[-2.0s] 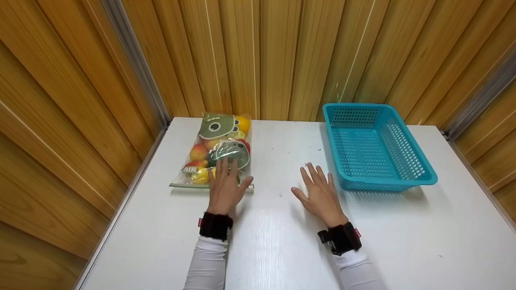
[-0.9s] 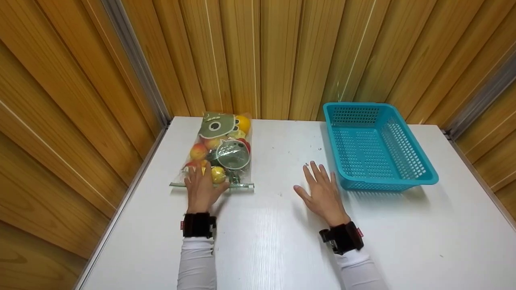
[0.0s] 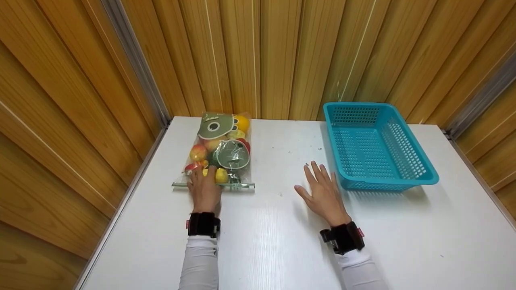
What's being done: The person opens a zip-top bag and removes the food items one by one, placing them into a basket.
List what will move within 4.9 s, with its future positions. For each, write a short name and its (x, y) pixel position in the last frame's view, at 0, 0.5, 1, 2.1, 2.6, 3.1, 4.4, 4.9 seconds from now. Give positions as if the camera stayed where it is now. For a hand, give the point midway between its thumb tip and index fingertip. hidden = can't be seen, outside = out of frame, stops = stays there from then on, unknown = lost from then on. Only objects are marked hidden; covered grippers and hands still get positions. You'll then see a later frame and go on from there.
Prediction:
clear zip-top bag with green cartoon print: (219, 151) (220, 150) (224, 148) (247, 155) (252, 157) (257, 159) (256, 167) (255, 167)
yellow toy pear: (221, 175) (223, 173) (231, 167) (262, 172) (266, 174) (266, 171) (254, 185) (253, 185)
yellow toy lemon: (205, 172) (207, 171) hidden hidden hidden hidden (239, 192) (238, 193)
left hand: (221, 179) (224, 184) (231, 178) (262, 182) (269, 183) (277, 180) (294, 191) (292, 190)

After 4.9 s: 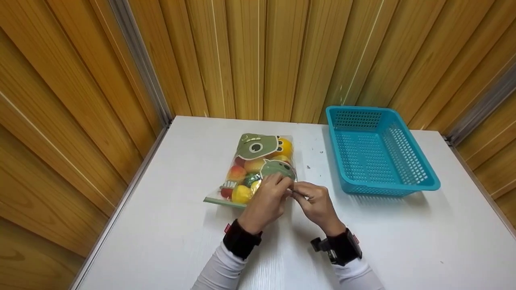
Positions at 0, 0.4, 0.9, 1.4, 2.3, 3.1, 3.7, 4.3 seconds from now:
clear zip-top bag with green cartoon print: (258, 169) (258, 169) (260, 166) (263, 163) (272, 159) (274, 161) (275, 164) (275, 168)
yellow toy pear: (256, 187) (255, 186) hidden hidden (276, 167) (284, 168) (283, 173) (283, 185)
yellow toy lemon: (241, 194) (241, 194) (242, 188) (244, 183) (262, 174) (267, 174) (267, 183) (265, 187)
left hand: (294, 193) (293, 192) (286, 190) (278, 186) (259, 180) (241, 178) (259, 187) (258, 179)
right hand: (293, 194) (292, 192) (298, 187) (307, 183) (323, 176) (331, 174) (330, 176) (325, 199)

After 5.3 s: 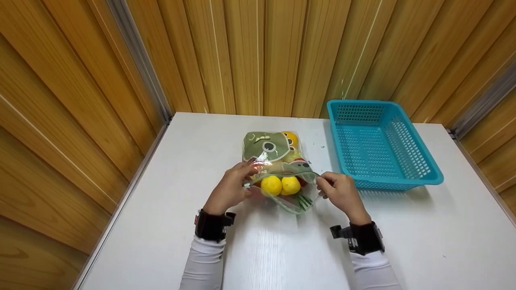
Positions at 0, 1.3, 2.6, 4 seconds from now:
left hand: (262, 186) (253, 181) (254, 183) (255, 186)
right hand: (321, 185) (324, 182) (306, 198) (292, 191)

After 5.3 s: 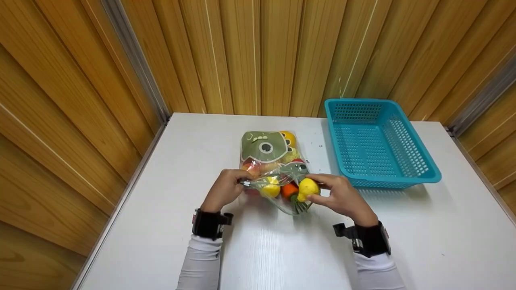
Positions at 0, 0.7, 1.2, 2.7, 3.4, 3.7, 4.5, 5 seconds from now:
yellow toy pear: (308, 188) (342, 167) (364, 160) (355, 168) stops
right hand: (310, 191) (347, 169) (369, 162) (361, 162) (316, 190) (299, 205) (285, 192) (276, 189)

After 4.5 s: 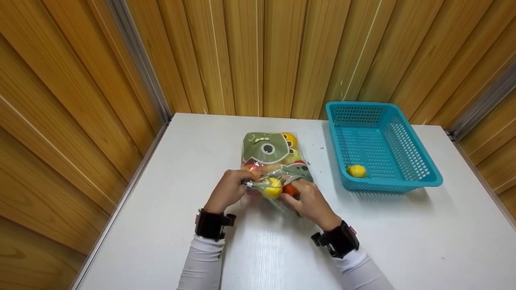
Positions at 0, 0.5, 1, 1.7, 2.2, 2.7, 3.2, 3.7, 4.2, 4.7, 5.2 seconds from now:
yellow toy lemon: (272, 188) (270, 188) (276, 192) (300, 193) (326, 178) (366, 162) (373, 164) (370, 168) (360, 174) stops
right hand: (287, 193) (277, 190) (280, 194) (304, 196) (331, 180) (372, 163) (379, 165) (377, 168) (370, 167) (335, 174) (305, 201)

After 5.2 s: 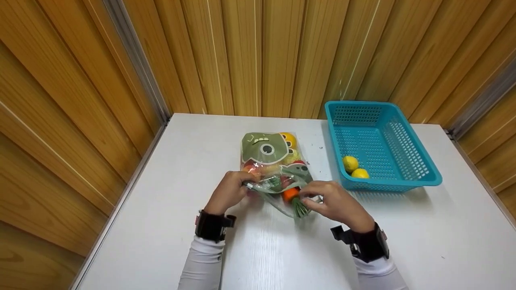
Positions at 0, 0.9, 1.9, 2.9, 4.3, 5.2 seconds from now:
orange toy carrot with green top: (289, 193) (288, 192) (289, 189) (290, 183) (354, 164) (374, 159)
right hand: (305, 202) (298, 204) (298, 197) (303, 187) (390, 156) (394, 163)

